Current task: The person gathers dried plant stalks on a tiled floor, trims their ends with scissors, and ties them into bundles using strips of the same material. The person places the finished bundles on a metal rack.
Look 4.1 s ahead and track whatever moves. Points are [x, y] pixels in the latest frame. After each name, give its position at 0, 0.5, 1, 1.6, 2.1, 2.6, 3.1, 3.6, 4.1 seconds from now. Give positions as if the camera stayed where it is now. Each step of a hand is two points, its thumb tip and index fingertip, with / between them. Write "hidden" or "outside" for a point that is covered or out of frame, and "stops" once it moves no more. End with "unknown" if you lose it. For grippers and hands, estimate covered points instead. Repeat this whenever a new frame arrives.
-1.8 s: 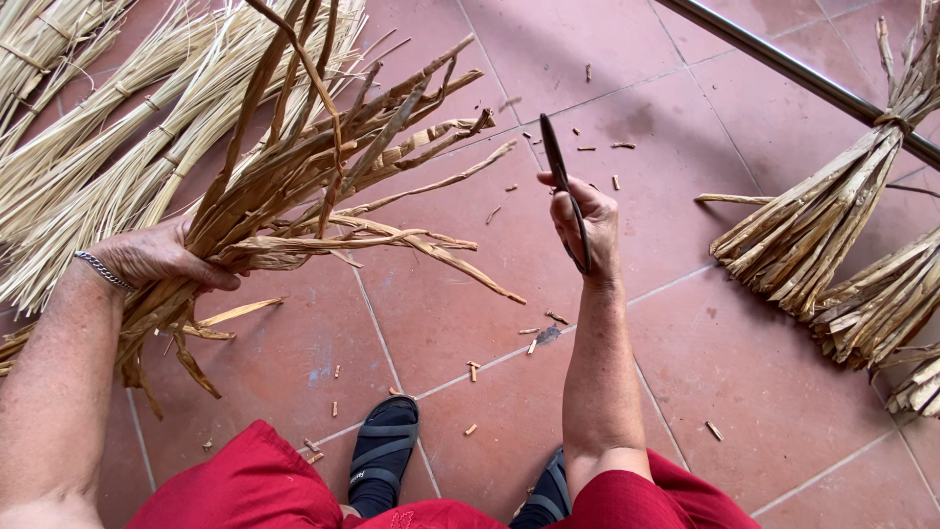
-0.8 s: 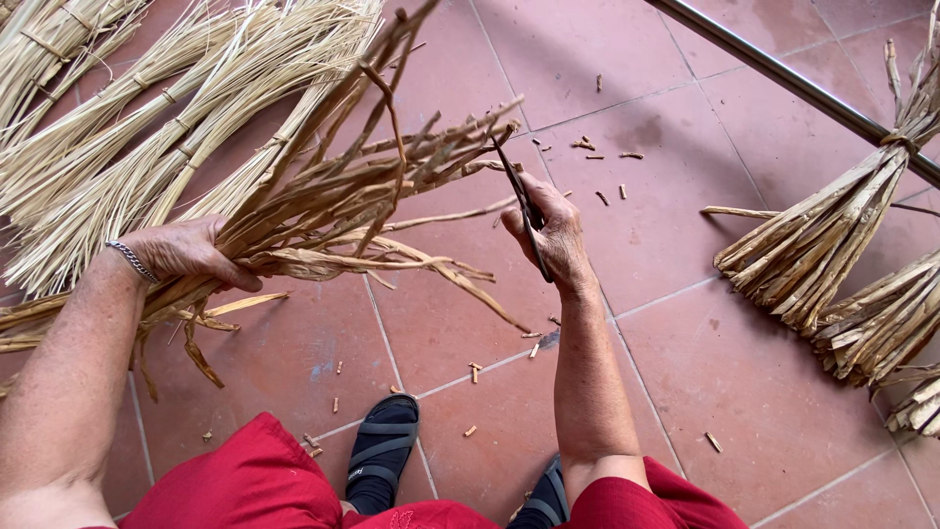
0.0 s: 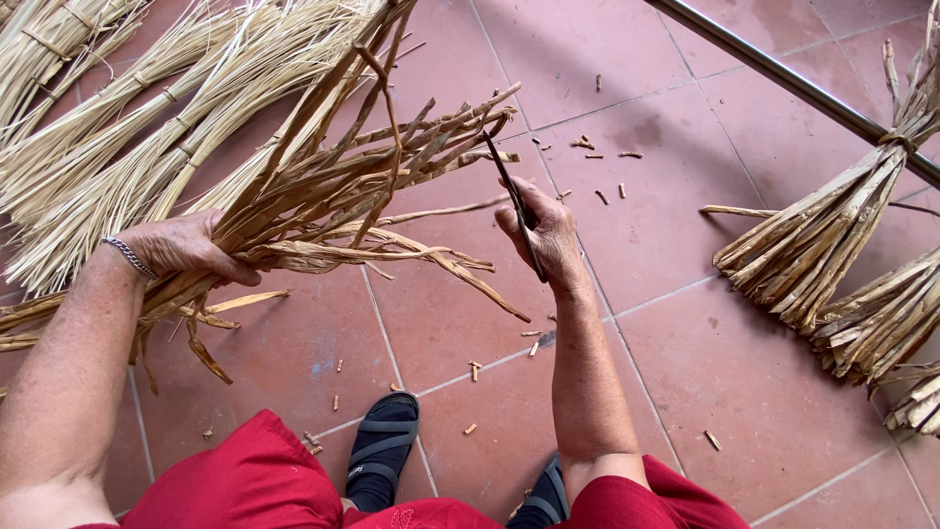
bundle of brown dried stalks: [250, 232] [253, 234] [254, 234] [261, 234] [266, 220] [275, 214] [277, 210] [284, 215] [299, 228]
black metal scissors: [517, 206] [514, 209] [524, 203] [521, 206] [514, 204] [517, 200] [534, 195] [524, 195] [524, 192]
left hand: [259, 281]/[267, 258] [264, 285]/[269, 260] [264, 281]/[268, 259] [272, 282]/[270, 264] [281, 263]/[273, 247] [288, 245]/[279, 218] [288, 234]/[273, 210] [299, 229]/[278, 216] [310, 246]/[299, 225]
right hand: [496, 208]/[505, 181] [494, 209]/[497, 195] [496, 212]/[519, 170] [498, 204]/[508, 190] [484, 222]/[513, 166] [483, 211]/[521, 171] [510, 194]/[525, 169] [492, 205]/[532, 158] [491, 202]/[538, 159]

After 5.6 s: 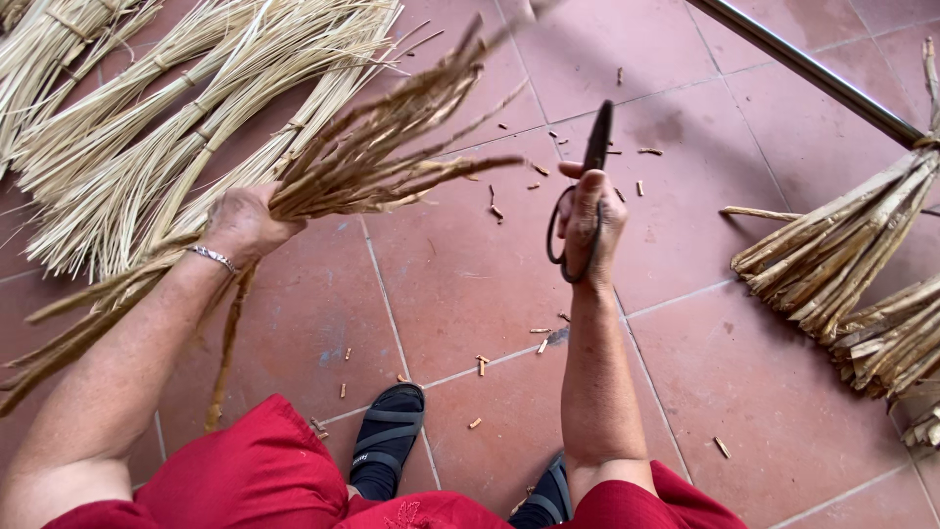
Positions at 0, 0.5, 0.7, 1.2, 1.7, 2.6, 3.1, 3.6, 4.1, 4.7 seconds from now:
bundle of brown dried stalks: [294, 197] [306, 187] [308, 184] [329, 201] [334, 210] [308, 213] [303, 209] [296, 205] [297, 217] [287, 226]
black metal scissors: [586, 191] [529, 207] [500, 221] [482, 224] [477, 226] [538, 203] [540, 199] [542, 208] [583, 199] [569, 214]
left hand: [308, 220]/[290, 211] [331, 227]/[321, 218] [332, 226]/[321, 213] [348, 248]/[336, 238] [351, 255]/[343, 243] [328, 257]/[322, 239] [322, 254]/[318, 234] [315, 246]/[311, 229] [309, 265]/[311, 241] [287, 269]/[295, 248]
right hand: [591, 178]/[561, 175] [528, 196]/[504, 197] [487, 209]/[475, 203] [465, 214]/[465, 202] [465, 217]/[457, 201] [527, 190]/[519, 177] [540, 193]/[519, 189] [583, 192]/[524, 190] [571, 183]/[568, 171] [553, 200]/[543, 192]

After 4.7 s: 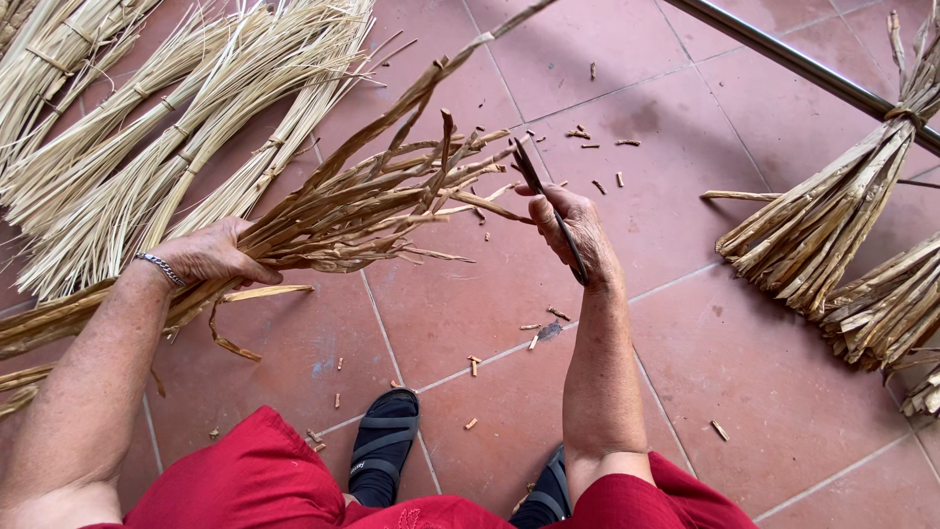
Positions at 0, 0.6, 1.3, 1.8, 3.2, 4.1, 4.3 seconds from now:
bundle of brown dried stalks: [273, 241] [259, 233] [269, 225] [276, 223] [282, 208] [258, 197] [262, 199]
black metal scissors: [548, 209] [538, 213] [515, 217] [535, 206] [548, 202] [506, 232] [512, 224]
left hand: [275, 283]/[283, 262] [263, 273]/[266, 249] [275, 263]/[272, 245] [280, 258]/[278, 233] [270, 194]/[258, 203] [229, 175]/[229, 182] [234, 176]/[236, 182]
right hand: [529, 196]/[521, 189] [517, 199]/[518, 201] [486, 226]/[512, 185] [516, 194]/[520, 189] [535, 186]/[531, 197] [503, 208]/[480, 230] [508, 199]/[482, 214]

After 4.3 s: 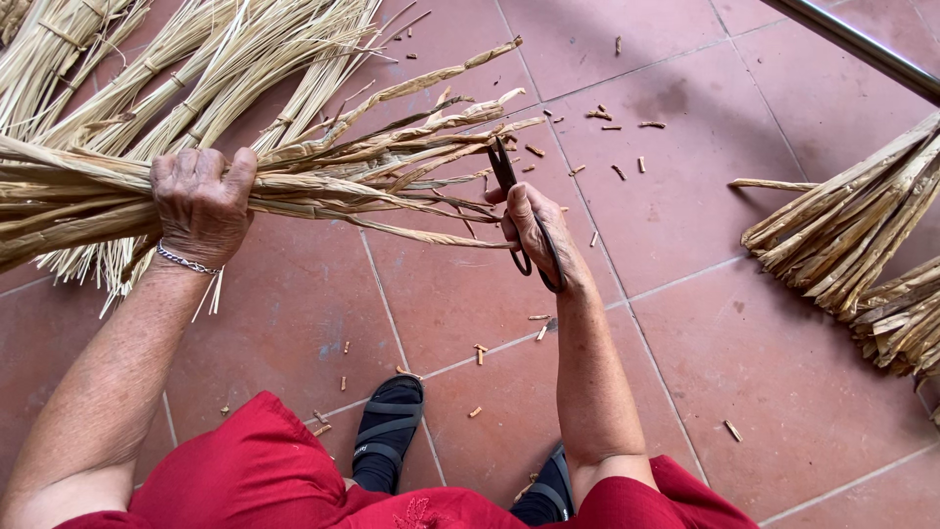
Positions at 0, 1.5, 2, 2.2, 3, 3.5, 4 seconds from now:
bundle of brown dried stalks: [267, 181] [215, 140] [191, 160] [189, 155] [311, 130] [350, 97] [449, 127]
black metal scissors: [520, 213] [568, 217] [509, 262] [509, 265] [512, 288] stops
single dried stalk tying strip: hidden hidden hidden hidden hidden [615, 127] [503, 129]
left hand: [239, 157]/[241, 163] [251, 152]/[233, 148] [184, 96]/[177, 102] [197, 109]/[194, 114] [349, 137]/[357, 119] [393, 98]/[384, 94] [481, 152]/[476, 140]
right hand: [516, 187]/[491, 201] [543, 201]/[560, 202] [507, 272]/[515, 244] [514, 276]/[518, 249] [397, 205]/[399, 204] [614, 127]/[614, 124] [517, 130]/[513, 124]

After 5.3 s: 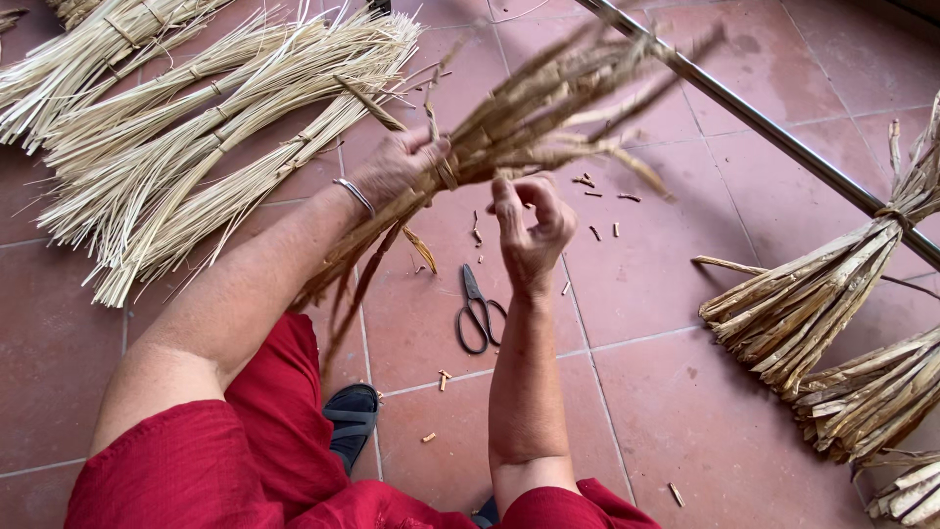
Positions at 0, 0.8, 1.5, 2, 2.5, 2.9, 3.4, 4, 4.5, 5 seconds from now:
bundle of brown dried stalks: [452, 165] [449, 164] [480, 164] [490, 178] [492, 188] [485, 192] [498, 192] [506, 191] [493, 195] [483, 189]
single dried stalk tying strip: [444, 170] [441, 172] [459, 174] [451, 168] [455, 170] [447, 172] [458, 169] [481, 190] [471, 201] [467, 197]
left hand: [449, 145]/[450, 155] [440, 128]/[435, 140] [459, 171]/[464, 151] [470, 179]/[475, 167] [461, 164]/[469, 164] [447, 149]/[445, 151] [441, 150]/[443, 119] [455, 192]/[473, 172] [450, 202]/[456, 191] [448, 206]/[468, 188]
right hand: [497, 181]/[497, 191] [463, 193]/[461, 193] [485, 178]/[490, 179] [469, 192]/[484, 153] [481, 186]/[477, 164] [460, 197]/[463, 181] [484, 185]/[480, 182] [514, 186]/[489, 179] [494, 186]/[471, 188] [510, 173]/[472, 169]

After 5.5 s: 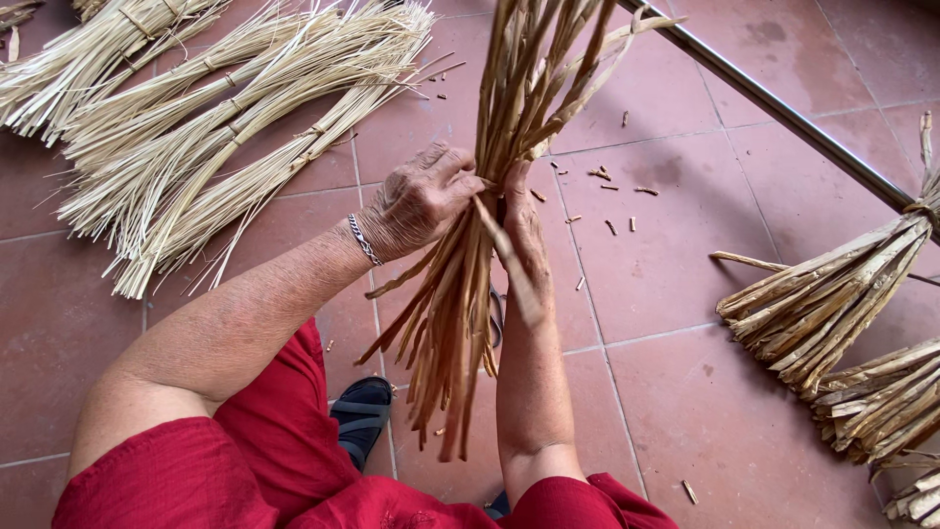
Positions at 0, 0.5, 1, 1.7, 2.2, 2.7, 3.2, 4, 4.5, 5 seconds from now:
bundle of brown dried stalks: [492, 182] [476, 184] [472, 186] [471, 168] [442, 162] [442, 150] [450, 153] [467, 167] [457, 168] [467, 171]
single dried stalk tying strip: [482, 191] [468, 184] [466, 185] [465, 163] [455, 170] [448, 148] [450, 153] [464, 168] [456, 168] [470, 173]
left hand: [469, 194]/[474, 183] [453, 154]/[461, 148] [454, 172]/[444, 181] [452, 167]/[452, 151] [453, 151]/[465, 146] [430, 124]/[453, 147] [444, 163]/[458, 141] [467, 195]/[479, 162] [462, 183]/[470, 167] [462, 163]/[478, 168]
right hand: [524, 167]/[482, 163] [516, 168]/[482, 158] [503, 170]/[486, 149] [450, 199]/[480, 140] [487, 168]/[496, 135] [488, 170]/[477, 158] [475, 176]/[470, 178] [481, 179]/[481, 191] [473, 183]/[486, 179] [478, 182]/[494, 192]

